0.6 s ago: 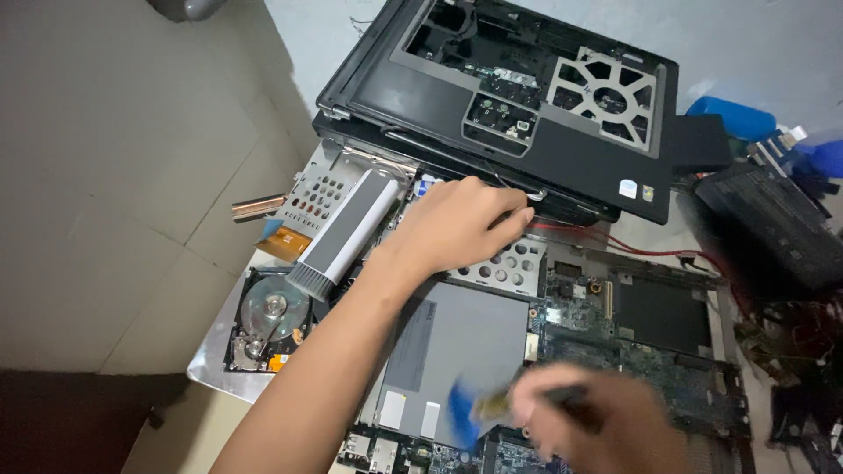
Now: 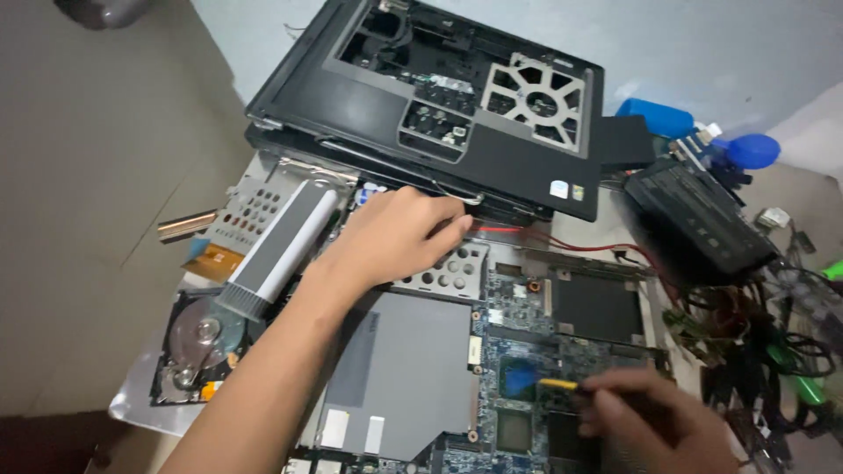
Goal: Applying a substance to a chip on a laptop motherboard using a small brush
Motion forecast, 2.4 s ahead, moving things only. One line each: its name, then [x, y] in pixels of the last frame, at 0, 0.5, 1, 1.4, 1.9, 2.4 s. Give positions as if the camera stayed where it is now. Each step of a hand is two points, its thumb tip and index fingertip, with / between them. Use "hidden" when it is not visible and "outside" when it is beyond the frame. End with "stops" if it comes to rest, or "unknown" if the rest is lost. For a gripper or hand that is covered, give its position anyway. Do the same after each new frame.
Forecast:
small brush with blue bristles: [560, 384] [542, 394] [574, 373] [583, 386] [579, 399] [591, 398]
left hand: [461, 221]/[430, 241] [466, 225]/[438, 244] [465, 224]/[440, 244] [468, 226]/[437, 245] [468, 228]/[442, 247] [468, 225]/[449, 240]
right hand: [604, 395]/[588, 383] [581, 393]/[574, 399] [598, 391]/[592, 384] [609, 400]/[604, 393] [603, 417]/[605, 405] [620, 412]/[629, 432]

